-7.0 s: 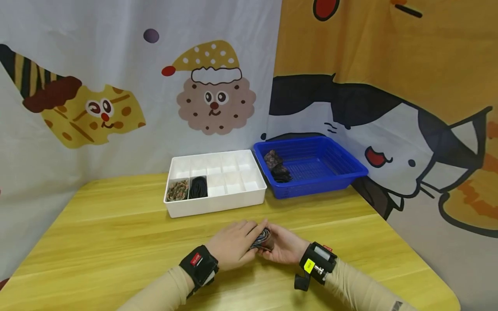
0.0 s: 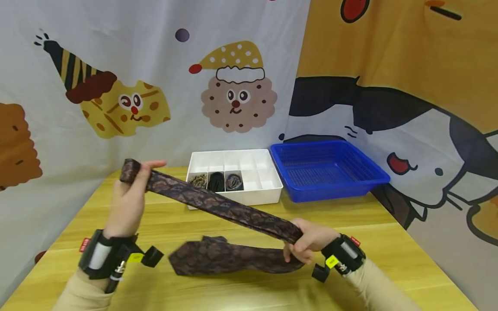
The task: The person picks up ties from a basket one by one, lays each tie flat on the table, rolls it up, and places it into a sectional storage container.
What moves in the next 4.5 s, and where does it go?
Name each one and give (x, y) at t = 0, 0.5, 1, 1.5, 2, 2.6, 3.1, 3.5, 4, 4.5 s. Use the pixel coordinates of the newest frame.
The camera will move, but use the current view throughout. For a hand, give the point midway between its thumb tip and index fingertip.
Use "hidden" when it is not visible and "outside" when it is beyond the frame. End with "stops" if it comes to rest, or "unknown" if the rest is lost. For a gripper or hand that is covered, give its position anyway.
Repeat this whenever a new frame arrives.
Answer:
dark brown floral tie: (241, 216) (254, 227) (257, 237) (253, 238) (250, 240) (246, 239) (242, 239) (250, 235) (257, 233) (259, 234)
left hand: (159, 164) (151, 210) (142, 225) (142, 252) (127, 257) (135, 242) unknown
right hand: (299, 253) (363, 232) unknown

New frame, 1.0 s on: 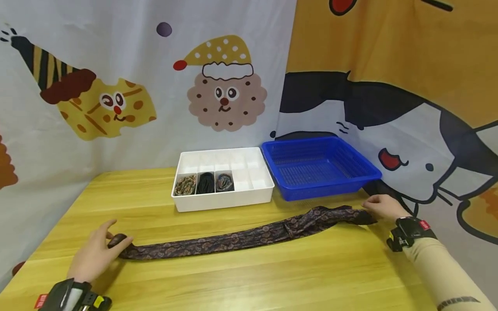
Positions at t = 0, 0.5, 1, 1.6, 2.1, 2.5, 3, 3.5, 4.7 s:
dark brown floral tie: (249, 238) (244, 240) (242, 242) (237, 241) (234, 241) (241, 237) (249, 235) (251, 235) (265, 233)
left hand: (127, 231) (128, 259) (113, 265) (121, 249) unknown

